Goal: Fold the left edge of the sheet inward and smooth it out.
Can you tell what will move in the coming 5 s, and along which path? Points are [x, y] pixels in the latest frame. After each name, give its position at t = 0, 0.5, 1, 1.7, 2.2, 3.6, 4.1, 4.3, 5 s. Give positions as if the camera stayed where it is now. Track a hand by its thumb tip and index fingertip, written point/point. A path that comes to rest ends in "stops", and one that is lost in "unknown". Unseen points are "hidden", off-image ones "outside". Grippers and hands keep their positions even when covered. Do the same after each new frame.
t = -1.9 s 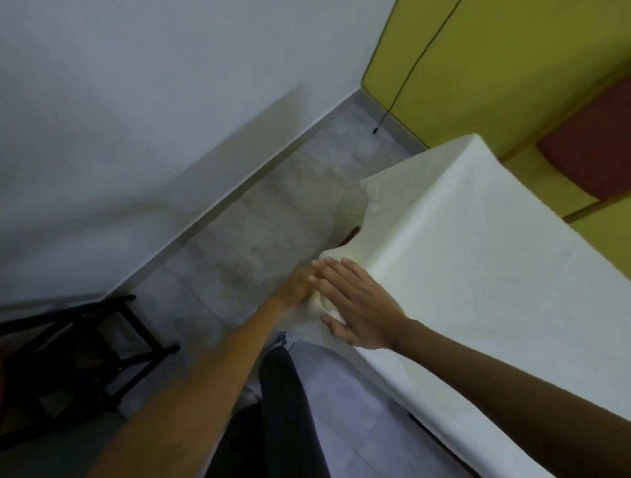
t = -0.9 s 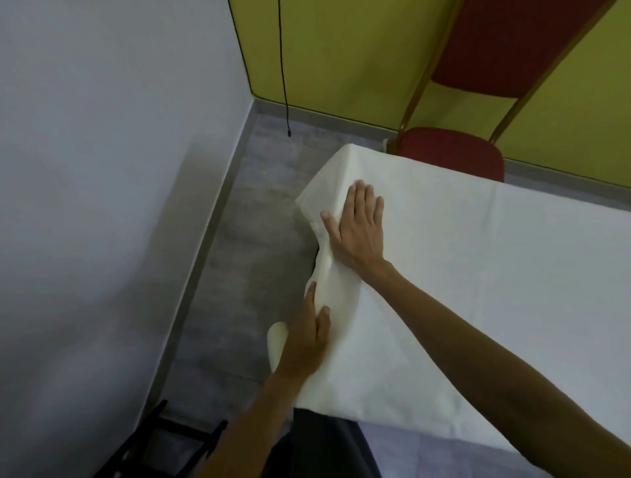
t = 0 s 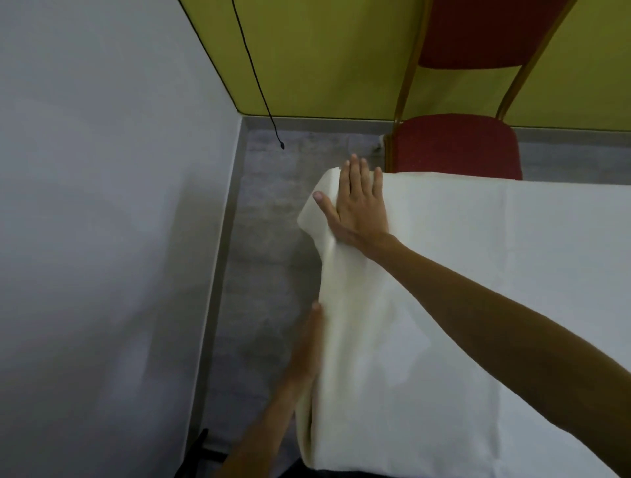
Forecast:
white sheet: [483, 296] [452, 265] [421, 257] [416, 246] [416, 249] [422, 263] [428, 262] [417, 255] [405, 267]
left hand: [320, 305]/[330, 309] [328, 186]/[340, 198] [317, 241]/[325, 240] [330, 192]/[341, 176] [327, 179]/[326, 180] [286, 189]/[291, 189] [317, 229]/[320, 231] [327, 225]/[328, 230] [318, 228]/[330, 236]
right hand: [319, 194]/[349, 165] [315, 195]/[347, 165] [317, 191]/[345, 164] [317, 191]/[345, 165] [318, 192]/[346, 167] [318, 192]/[342, 166] [323, 191]/[338, 159] [325, 192]/[325, 169] [321, 196]/[328, 159]

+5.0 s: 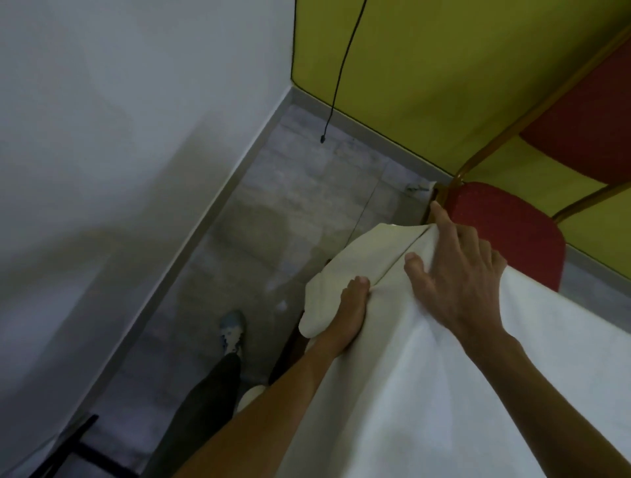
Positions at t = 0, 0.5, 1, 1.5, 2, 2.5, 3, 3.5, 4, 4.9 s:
white sheet: [458, 375] [448, 360] [430, 343] [426, 347] [441, 349] [445, 348] [436, 343] [434, 342] [446, 345] [439, 353]
left hand: [369, 276]/[363, 281] [365, 280]/[357, 276] [391, 240]/[400, 225] [396, 236]/[387, 219] [355, 263]/[342, 263] [369, 251]/[358, 248] [398, 221]/[396, 218] [395, 213]/[387, 202] [366, 249]/[353, 246] [409, 216]/[399, 200]
right hand: [411, 251]/[438, 207] [414, 249]/[419, 227] [416, 248]/[421, 227] [414, 245]/[421, 216] [415, 249]/[421, 217] [416, 248]/[421, 221] [414, 249]/[419, 220] [413, 246]/[418, 211] [414, 248]/[420, 211] [415, 245]/[427, 205]

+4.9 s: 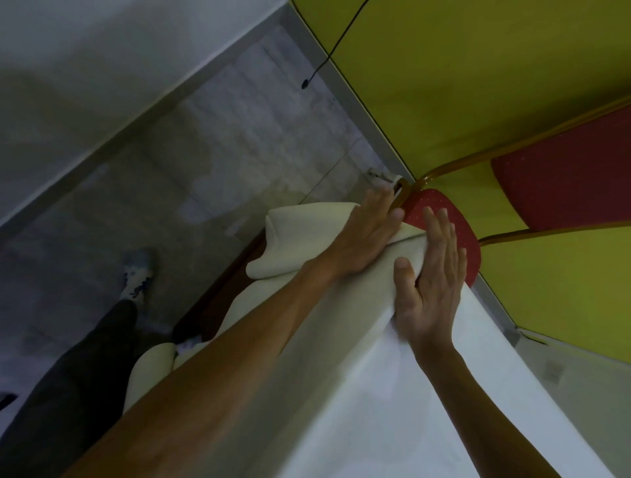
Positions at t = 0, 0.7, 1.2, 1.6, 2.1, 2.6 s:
white sheet: [385, 360] [400, 423] outside outside outside outside
left hand: [400, 214]/[389, 192] [372, 247]/[361, 227] [421, 313]/[436, 255] [410, 337]/[433, 286] [346, 472]/[371, 415] outside/[379, 425]
right hand: [407, 253]/[428, 211] [413, 252]/[444, 210] [438, 365]/[465, 344] [467, 448]/[495, 441] outside outside

